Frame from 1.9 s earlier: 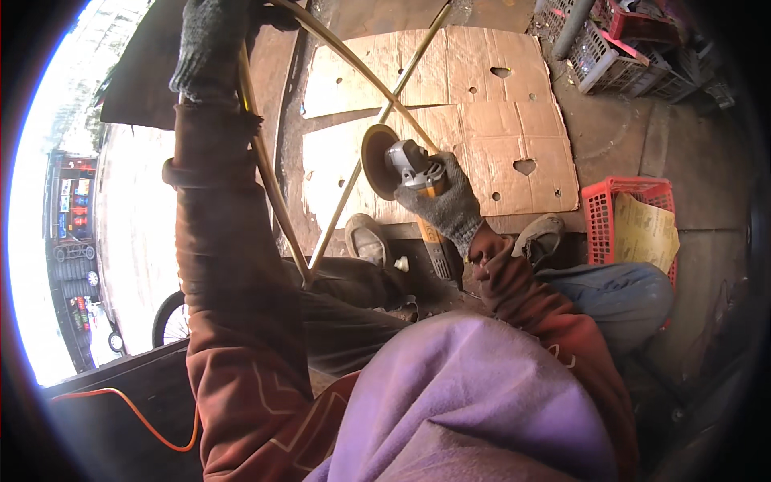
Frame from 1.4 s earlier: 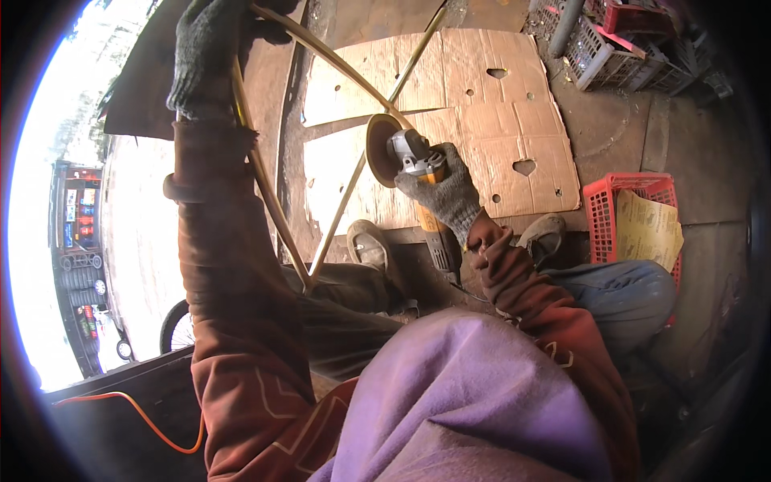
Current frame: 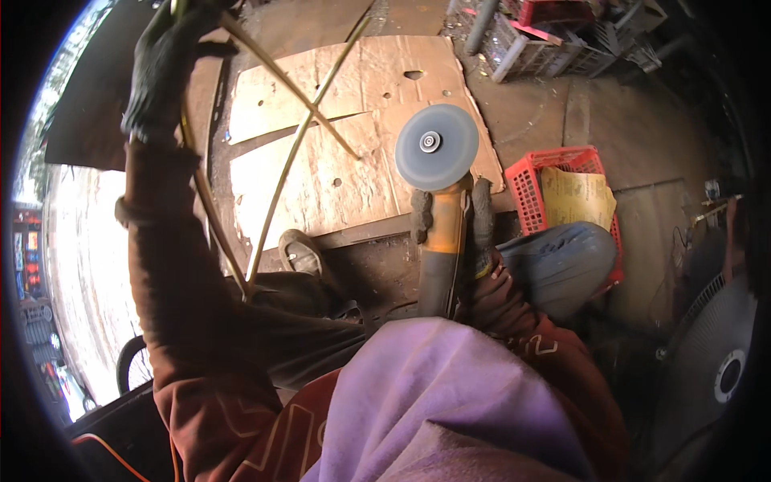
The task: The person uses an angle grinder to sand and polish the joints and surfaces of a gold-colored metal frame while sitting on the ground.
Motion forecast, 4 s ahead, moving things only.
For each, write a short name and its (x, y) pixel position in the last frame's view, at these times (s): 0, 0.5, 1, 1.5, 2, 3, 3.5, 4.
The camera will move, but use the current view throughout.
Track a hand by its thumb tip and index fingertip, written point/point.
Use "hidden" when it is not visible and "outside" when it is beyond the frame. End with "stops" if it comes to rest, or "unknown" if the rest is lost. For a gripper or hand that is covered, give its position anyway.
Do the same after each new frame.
yellow and gray angle grinder: (445, 214) (411, 227) stops
gold crossed-rod metal frame: (313, 110) (304, 111) (292, 116) (300, 115) (300, 116) (285, 115) (270, 125) (266, 128)
left hand: outside (198, 84)/(216, 66) (211, 82)/(214, 71) (213, 81)/(212, 73) (219, 80)/(215, 68) (222, 79)/(226, 68) (224, 91)/(230, 78) (218, 96)/(224, 81)
right hand: (489, 177)/(426, 183) (432, 193)/(397, 209) (430, 196)/(402, 217) (432, 196)/(400, 215) (431, 196)/(400, 215) (426, 189)/(394, 217) (423, 185)/(395, 212) (431, 188)/(405, 213)

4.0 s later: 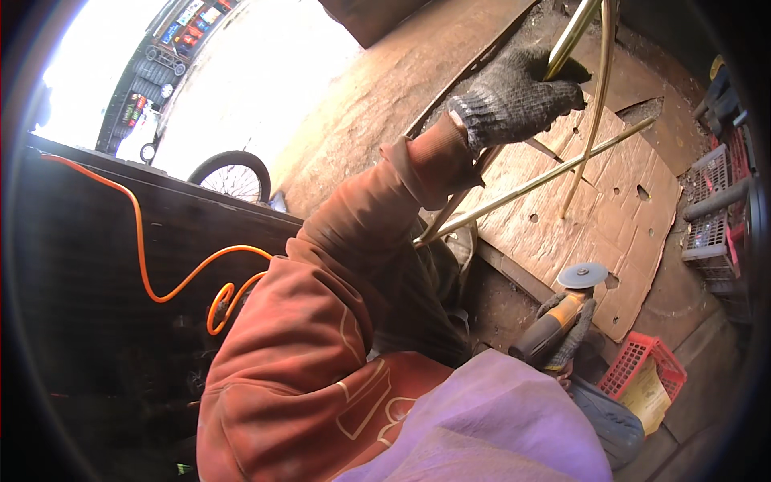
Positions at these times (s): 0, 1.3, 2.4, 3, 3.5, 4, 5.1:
yellow and gray angle grinder: (563, 313) (569, 320) (567, 316) (571, 320) (569, 318) (570, 318) (589, 312)
gold crossed-rod metal frame: (584, 157) (601, 171) (596, 166) (606, 175) (604, 175) (606, 176) (588, 153)
left hand: (579, 94)/(580, 84) (558, 76)/(564, 71) (562, 74)/(563, 68) (585, 87)/(577, 70) (589, 89)/(579, 70) (590, 86)/(580, 71) outside/(572, 2)
right hand: (596, 299)/(565, 297) (604, 313)/(572, 303) (600, 312)/(568, 295) (602, 312)/(571, 291) (599, 316)/(569, 292) (599, 319)/(569, 291) (562, 320)/(604, 286)

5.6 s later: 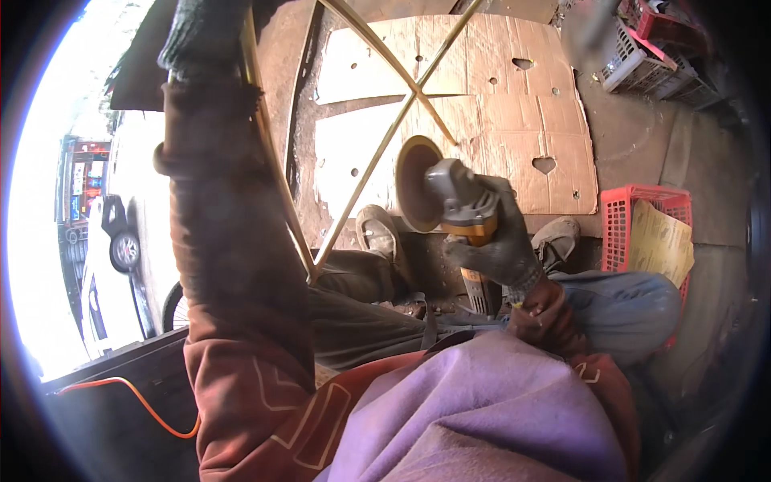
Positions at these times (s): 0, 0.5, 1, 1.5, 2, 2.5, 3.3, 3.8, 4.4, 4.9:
yellow and gray angle grinder: (470, 221) (462, 175) (457, 187) (465, 200) (458, 197) (454, 202) (485, 201) (491, 178) (419, 261) (427, 227)
gold crossed-rod metal frame: (417, 89) (409, 93) (412, 113) (423, 118) (425, 115) (426, 119) (433, 149) (405, 155) (411, 114) (407, 108)
left hand: outside outside outside outside outside outside (596, 23)/(606, 13) (594, 16)/(578, 25) outside outside
right hand: (445, 253)/(468, 183) (436, 201)/(461, 148) (442, 217)/(467, 153) (447, 228)/(469, 165) (438, 222)/(460, 161) (436, 223)/(462, 162) (468, 227)/(492, 166) (469, 219)/(500, 163) (407, 282)/(414, 220) (417, 248)/(434, 186)

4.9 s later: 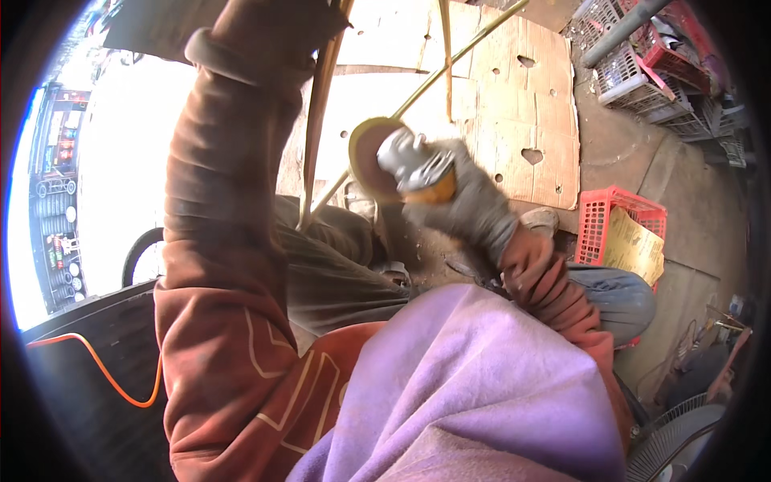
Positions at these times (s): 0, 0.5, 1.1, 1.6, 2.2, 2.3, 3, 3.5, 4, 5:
yellow and gray angle grinder: (430, 187) (678, 245) (542, 188) (508, 117) (512, 76) (509, 71) (502, 65) (539, 79) (484, 95) (391, 133)
gold crossed-rod metal frame: (448, 64) (425, 55) (416, 84) (392, 72) outside outside outside (390, 60) (398, 55) (379, 63)
right hand: (420, 204)/(442, 149) (663, 236)/(696, 198) (523, 203)/(550, 153) (506, 142)/(516, 71) (509, 105)/(517, 49) (508, 98)/(516, 45) (500, 92)/(511, 47) (529, 105)/(550, 51) (461, 101)/(498, 63) (367, 145)/(397, 107)

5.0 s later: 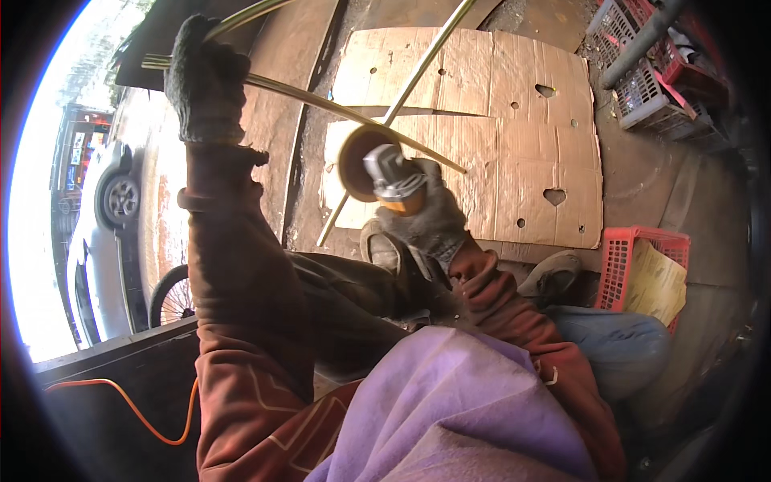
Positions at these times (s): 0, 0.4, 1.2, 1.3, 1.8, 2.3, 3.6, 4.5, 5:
yellow and gray angle grinder: (404, 198) (415, 211) (416, 211) (419, 211) (434, 201) (438, 205) (459, 193) (448, 182) (447, 181)
gold crossed-rod metal frame: (383, 125) (389, 134) (399, 141) (396, 137) (388, 137) (384, 134) (386, 137) (390, 130) (403, 123)
left hand: (207, 21)/(217, 25) (186, 32)/(202, 31) (188, 36)/(202, 23) (189, 34)/(202, 24) (180, 46)/(202, 42) (186, 41)/(205, 42) (190, 51)/(195, 37) (200, 44)/(207, 21) (227, 1)/outside
right hand: (379, 213)/(408, 167) (392, 219)/(417, 187) (397, 216)/(417, 184) (395, 220)/(419, 189) (414, 206)/(438, 182) (416, 215)/(442, 183) (426, 198)/(445, 159) (426, 199)/(450, 168) (426, 192)/(447, 164)

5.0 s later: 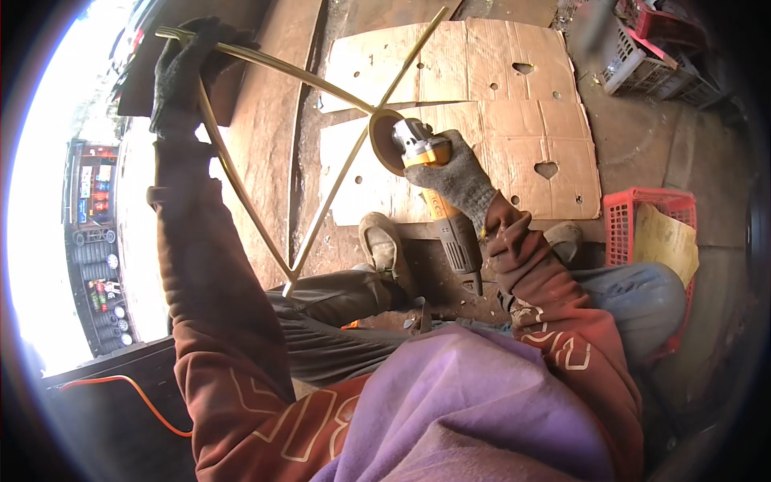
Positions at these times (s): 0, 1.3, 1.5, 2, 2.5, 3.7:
yellow and gray angle grinder: (429, 163) (420, 201) (405, 227) (429, 196) (421, 192) (435, 176)
gold crossed-rod metal frame: (376, 112) (397, 143) (406, 153) (400, 130) (370, 125) (374, 130)
left hand: (210, 30)/(217, 21) outside outside outside (183, 71)/(191, 59) (186, 78)/(188, 64)
right hand: (408, 174)/(429, 148) (386, 226)/(415, 178) (384, 243)/(412, 195) (406, 213)/(438, 165) (401, 195)/(425, 168) (415, 186)/(442, 156)

